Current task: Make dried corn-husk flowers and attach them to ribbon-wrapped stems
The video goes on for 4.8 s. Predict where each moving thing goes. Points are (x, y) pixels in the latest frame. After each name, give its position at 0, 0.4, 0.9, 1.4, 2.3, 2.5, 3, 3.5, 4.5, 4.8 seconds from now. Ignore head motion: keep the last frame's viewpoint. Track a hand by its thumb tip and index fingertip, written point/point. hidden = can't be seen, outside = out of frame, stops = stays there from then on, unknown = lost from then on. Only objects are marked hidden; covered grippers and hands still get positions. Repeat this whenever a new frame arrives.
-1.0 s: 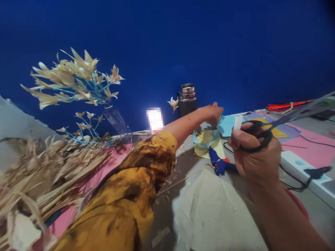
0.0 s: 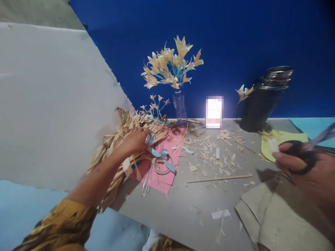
black-handled scissors: (309, 149) (251, 155) (248, 160) (234, 165) (226, 173) (228, 173) (250, 160) (257, 162) (226, 175) (237, 166)
light blue ribbon roll: (149, 139) (156, 146) stops
small corn-husk petal piece: (274, 146) (230, 161) (228, 164) (220, 158) (215, 155) (216, 154) (227, 170) (228, 168) (211, 152) (214, 155)
left hand: (147, 145)/(151, 132) (230, 156)/(229, 164) (232, 161)/(227, 168) (225, 159)/(219, 162) (221, 156)/(215, 160) (220, 157)/(215, 161) (225, 172)/(223, 172) (234, 168)/(226, 171) (217, 155)/(210, 158) (219, 157)/(210, 157)
right hand: (269, 156)/(279, 151) (230, 166)/(235, 163) (227, 168)/(233, 165) (226, 172)/(227, 180) (218, 179)/(233, 196) (220, 179)/(229, 196) (229, 172)/(232, 167) (235, 167)/(238, 166) (216, 186)/(234, 200) (223, 171)/(235, 186)

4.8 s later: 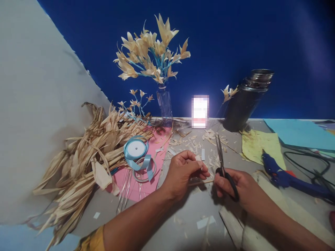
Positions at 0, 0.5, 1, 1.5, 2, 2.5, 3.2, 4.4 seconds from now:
black-handled scissors: (223, 172) (215, 179) (214, 179) (213, 180) (213, 180) (213, 180) (213, 182) (221, 177)
right hand: (209, 179)/(220, 193) (206, 188)/(215, 200) (202, 190)/(218, 204) (202, 192)/(217, 204) (202, 192)/(217, 203) (204, 194)/(218, 205) (205, 193)/(220, 205) (210, 187)/(225, 203)

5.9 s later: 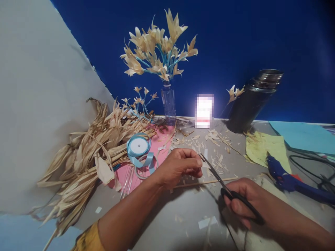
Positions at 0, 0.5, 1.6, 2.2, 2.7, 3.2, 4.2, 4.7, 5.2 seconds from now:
black-handled scissors: (224, 187) (224, 187) (245, 169) (248, 169) (250, 167) (250, 160) (267, 153) (275, 148) (216, 181)
small corn-husk petal piece: (204, 163) (204, 164) (226, 184) (227, 185) (229, 185) (225, 174) (214, 158) hidden hidden
left hand: (205, 164)/(199, 166) (205, 163)/(198, 164) (229, 184)/(220, 186) (230, 186)/(221, 189) (230, 184)/(221, 186) (223, 172)/(219, 177) (217, 151)/(214, 152) (210, 132)/(214, 133) (230, 195)/(229, 175)
right hand: (230, 203)/(237, 218) (228, 205)/(241, 221) (228, 183)/(227, 181) (229, 184)/(228, 182) (233, 180)/(229, 177) (226, 171)/(229, 168) (241, 161)/(240, 162) (250, 155)/(249, 157) (221, 198)/(222, 200)

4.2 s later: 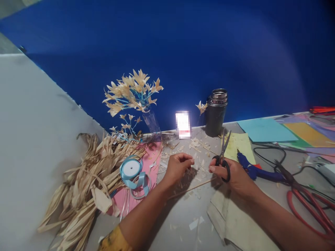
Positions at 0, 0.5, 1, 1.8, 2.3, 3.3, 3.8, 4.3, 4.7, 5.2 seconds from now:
black-handled scissors: (221, 158) (226, 153) (196, 187) (208, 164) (203, 179) (201, 212) (201, 210) (200, 207) (202, 204) (202, 204)
thin corn-husk strip: hidden hidden hidden hidden hidden hidden hidden hidden (196, 163) (203, 172)
left hand: (195, 161)/(193, 161) (191, 142)/(195, 143) (207, 196)/(207, 178) (181, 203)/(190, 206) (185, 191)/(190, 202) (168, 164)/(171, 168) (192, 153)/(194, 157) (200, 145)/(201, 147) (199, 166)/(197, 164) (206, 175)/(203, 175)
right hand: (209, 166)/(211, 166) (214, 160)/(216, 161) (204, 199)/(205, 201) (211, 171)/(208, 167) (211, 184)/(206, 180) (217, 210)/(210, 209) (216, 212)/(210, 211) (212, 214)/(208, 208) (202, 183)/(202, 188) (203, 172)/(205, 174)

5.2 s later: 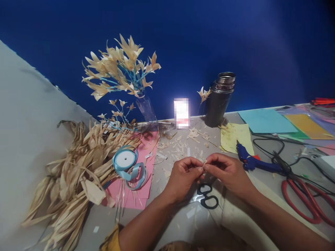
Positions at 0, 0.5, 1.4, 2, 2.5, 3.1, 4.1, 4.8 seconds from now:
blue hot glue gun: (253, 162) (253, 162) (253, 162) (246, 158) (254, 154) (266, 148) (258, 149) (260, 150)
thin corn-husk strip: (204, 165) (203, 166) (203, 171) (219, 136) (223, 138) (228, 141) stops
left hand: (207, 168)/(203, 168) (205, 169)/(202, 171) (202, 168)/(197, 171) (217, 138)/(220, 140) (220, 143)/(222, 146) (228, 140)/(227, 142) (234, 139)/(228, 141) (234, 138)/(227, 139)
right hand: (204, 166)/(205, 166) (204, 166)/(204, 167) (213, 167)/(213, 172) (259, 160)/(248, 154) (262, 160)/(253, 151) (259, 154)/(252, 153) (254, 156)/(248, 154) (251, 157)/(250, 153)

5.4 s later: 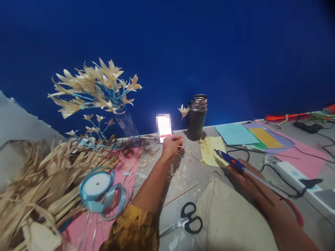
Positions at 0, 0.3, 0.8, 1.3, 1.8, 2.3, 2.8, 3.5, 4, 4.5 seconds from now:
blue hot glue gun: (233, 162) (230, 163) (224, 172) (223, 170) (224, 170) (227, 166) (246, 165) (237, 172) (231, 176) (229, 178)
small corn-husk petal piece: hidden hidden hidden hidden hidden (191, 147) (219, 171) (220, 171) (200, 153) (203, 155)
left hand: (186, 141)/(183, 139) (174, 145)/(171, 145) (171, 143)/(169, 144) (177, 154)/(178, 153) (174, 144)/(172, 145) (190, 149)/(185, 148) (220, 170)/(211, 169) (222, 169)/(213, 169) (200, 153)/(195, 153) (201, 154)/(197, 154)
right hand: (228, 166)/(229, 168) (226, 167)/(228, 170) (231, 177)/(223, 171) (229, 177)/(222, 172) (227, 176)/(223, 172) (228, 175)/(224, 168) (226, 172)/(226, 167) unknown

